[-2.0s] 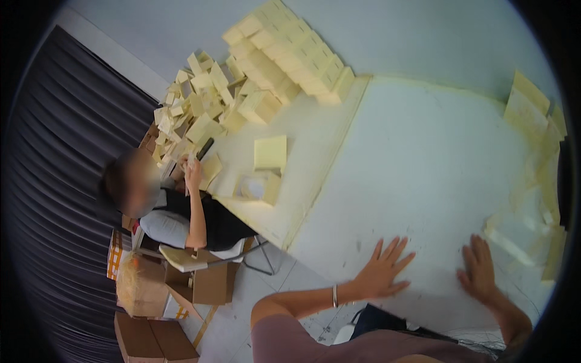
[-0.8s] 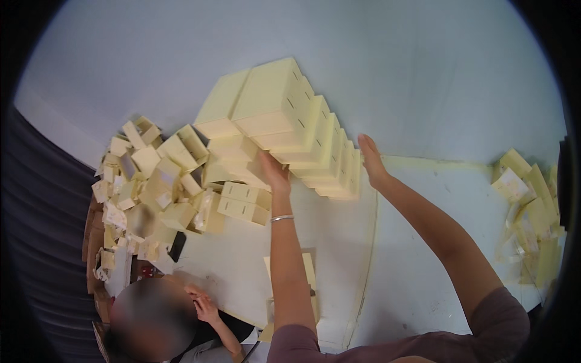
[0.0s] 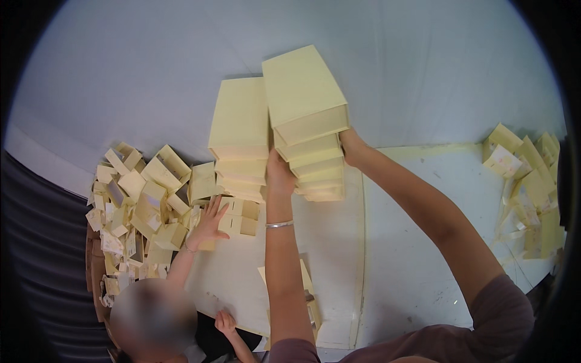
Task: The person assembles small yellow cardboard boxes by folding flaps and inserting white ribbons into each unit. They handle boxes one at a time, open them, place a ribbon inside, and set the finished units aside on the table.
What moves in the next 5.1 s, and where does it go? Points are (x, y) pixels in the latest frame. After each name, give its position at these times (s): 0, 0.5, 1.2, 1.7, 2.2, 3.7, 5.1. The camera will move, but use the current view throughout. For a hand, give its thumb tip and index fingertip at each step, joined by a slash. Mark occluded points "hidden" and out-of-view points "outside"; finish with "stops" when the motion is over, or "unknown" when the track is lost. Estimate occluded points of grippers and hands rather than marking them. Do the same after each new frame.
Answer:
yellow cardboard gift box: (304, 93) (346, 151) (488, 293) (469, 285) (451, 269) (523, 258) (493, 285)
yellow cardboard gift box: (309, 146) (341, 217) (465, 311) hidden hidden (485, 244) (485, 244)
yellow cardboard gift box: (316, 159) (343, 226) hidden hidden hidden (476, 266) (476, 266)
yellow cardboard gift box: (320, 172) hidden hidden hidden hidden (461, 263) (461, 263)
left hand: (274, 141)/(286, 131) (300, 199)/(309, 182) (452, 305)/(455, 286) (440, 308)/(437, 295) (435, 311)/(429, 299) (490, 302)/(498, 296) (481, 311)/(495, 294)
right hand: (330, 101)/(315, 111) (370, 158)/(350, 156) (495, 288)/(484, 277) (511, 268)/(512, 258) (499, 282)/(508, 268) (528, 269)/(526, 262) (486, 314)/(497, 301)

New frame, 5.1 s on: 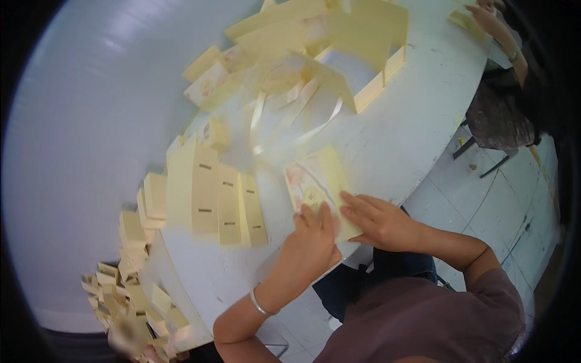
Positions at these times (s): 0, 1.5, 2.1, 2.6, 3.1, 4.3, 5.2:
yellow cardboard gift box: (320, 192) (326, 197) (333, 187) (313, 193) (313, 193) (315, 206) (320, 196)
white satin ribbon: hidden (312, 204) (296, 191) (426, 242) (494, 232) (371, 223) (377, 212)
left hand: (329, 244)/(322, 205) (263, 242)/(269, 223) (263, 220)/(262, 199) (367, 264)/(383, 251) (397, 267)/(397, 267) (270, 232)/(244, 203) (282, 221)/(277, 210)
right hand: (357, 239)/(347, 209) (395, 163)/(378, 154) (317, 191)/(312, 185) (535, 190)/(489, 159) unknown

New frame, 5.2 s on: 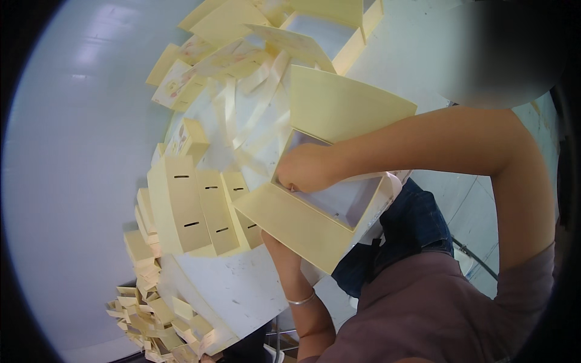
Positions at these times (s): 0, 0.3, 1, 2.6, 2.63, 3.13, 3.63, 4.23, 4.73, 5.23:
yellow cardboard gift box: (327, 177) (334, 166) (336, 172) (336, 172) (336, 172) (326, 166) (331, 166) (322, 167) (349, 146) (395, 25)
white satin ribbon: (392, 184) (390, 172) (348, 186) (328, 157) (331, 159) (325, 159) (319, 158) (313, 167) (290, 233) (430, 67)
left hand: (290, 213)/(282, 201) (251, 224)/(249, 222) (257, 291)/(260, 291) (317, 190)/(311, 190) (317, 187)/(311, 189) (323, 236)/(311, 231) (344, 221)/(331, 210) (299, 249)/(290, 244) (277, 287)/(276, 288) (307, 209)/(276, 195)
right hand: (298, 185)/(303, 185) (326, 169)/(299, 166) (508, 130)/(494, 66) (340, 126)/(337, 121) (337, 130)/(333, 125) (368, 187)/(365, 189) (354, 186)/(361, 186) (373, 216)/(353, 198) (384, 207)/(380, 177) (423, 53)/(421, 47)

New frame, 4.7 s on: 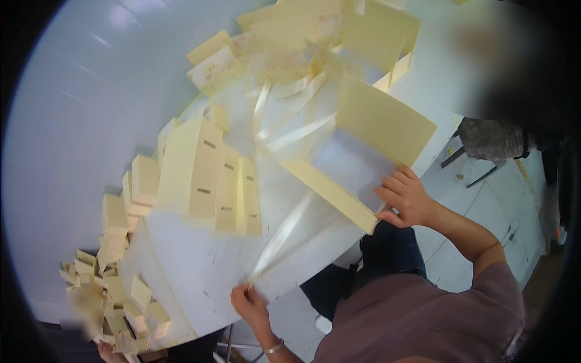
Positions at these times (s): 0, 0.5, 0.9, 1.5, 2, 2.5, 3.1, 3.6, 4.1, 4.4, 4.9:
yellow cardboard gift box: (359, 163) (416, 78) (468, 78) stops
yellow cardboard gift box: (191, 169) (191, 169) (201, 147) (362, 180) (351, 184) (364, 170) (368, 167) stops
white satin ribbon: (286, 231) (439, 118) stops
white satin ribbon: hidden hidden hidden hidden hidden (366, 174) (355, 165) (457, 139) (486, 234) (469, 242) (450, 211)
left hand: (253, 288)/(252, 289) (314, 206)/(294, 185) (202, 173)/(175, 154) (343, 200)/(307, 175) (354, 164)/(334, 119) (309, 200)/(306, 178) (312, 189)/(272, 160) (406, 178)/(406, 170) (406, 255)/(400, 273) (378, 264)/(373, 277) (405, 255)/(404, 231)
right hand: (379, 219)/(380, 193) (431, 105)/(431, 101) (498, 69)/(500, 54) (377, 218)/(385, 167) (370, 226)/(378, 183) (431, 159)/(416, 153) (370, 201)/(374, 195) (487, 105)/(460, 108) (553, 177)/(553, 157) (548, 176)/(546, 158) (499, 154)/(491, 151)

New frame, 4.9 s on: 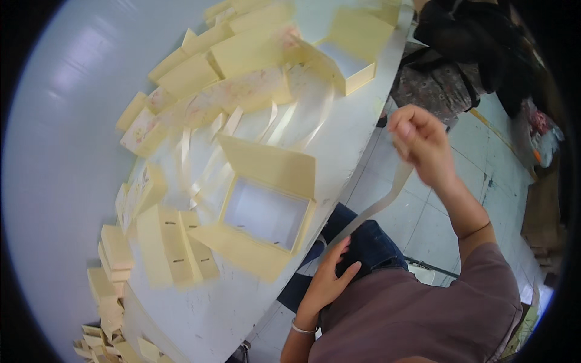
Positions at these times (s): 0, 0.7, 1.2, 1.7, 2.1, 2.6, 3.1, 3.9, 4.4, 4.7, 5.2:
yellow cardboard gift box: (263, 211) (263, 211) (257, 205) (257, 204) (261, 198) (248, 209) (233, 177) (233, 177) (233, 177) (253, 182) (266, 180)
white satin ribbon: (377, 207) (312, 274) (315, 247) (317, 230) (315, 234) (241, 223) (268, 203) (233, 167) (230, 190) (263, 180) (254, 198)
left hand: (356, 262)/(345, 239) (319, 275)/(300, 270) (234, 255)/(189, 244) (245, 260)/(207, 239) (242, 265)/(209, 245) (235, 241)/(230, 240) (229, 310)/(232, 311) (213, 238)/(220, 230) (245, 282)/(211, 281) (264, 213)/(238, 203) (263, 232)/(259, 220)
right hand: (403, 121)/(393, 123) (314, 262)/(284, 257) (259, 220)/(257, 219) (253, 217)/(252, 218) (245, 224)/(246, 223) (247, 223)/(237, 218) (343, 88)/(311, 59) (261, 161)/(255, 175) (259, 195)/(273, 203) (231, 107)/(233, 114) (284, 202)/(276, 200)

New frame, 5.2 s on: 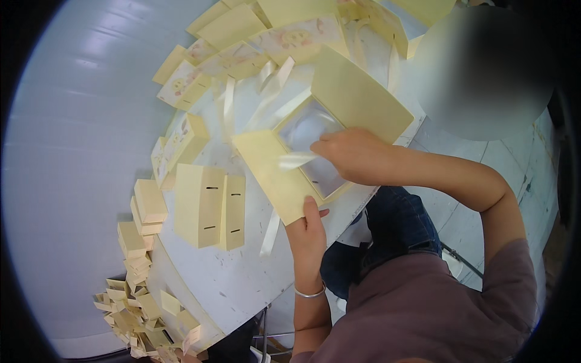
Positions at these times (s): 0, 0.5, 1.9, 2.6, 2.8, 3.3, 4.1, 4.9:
yellow cardboard gift box: (318, 141) (318, 135) (324, 135) (324, 137) (321, 138) (317, 135) (357, 109) (349, 21)
yellow cardboard gift box: (200, 205) (200, 205) (200, 205) (200, 205) (200, 205) (200, 205) (200, 205) (222, 211)
white satin ribbon: (300, 159) (317, 118) (317, 116) (317, 118) (316, 119) (312, 120) (310, 215) (334, 140)
left hand: (307, 197)/(304, 182) (305, 198)/(301, 185) (306, 200)/(299, 185) (306, 199)/(297, 184) (306, 201)/(297, 185) (311, 195)/(312, 187) (281, 267)/(279, 266) (203, 238)/(222, 200)
right hand: (333, 165)/(324, 163) (331, 164)/(327, 163) (328, 163)/(333, 165) (334, 173)/(333, 174) (334, 176)/(333, 177) (324, 175)/(321, 179) (386, 159)/(397, 137) (366, 194)/(357, 123)

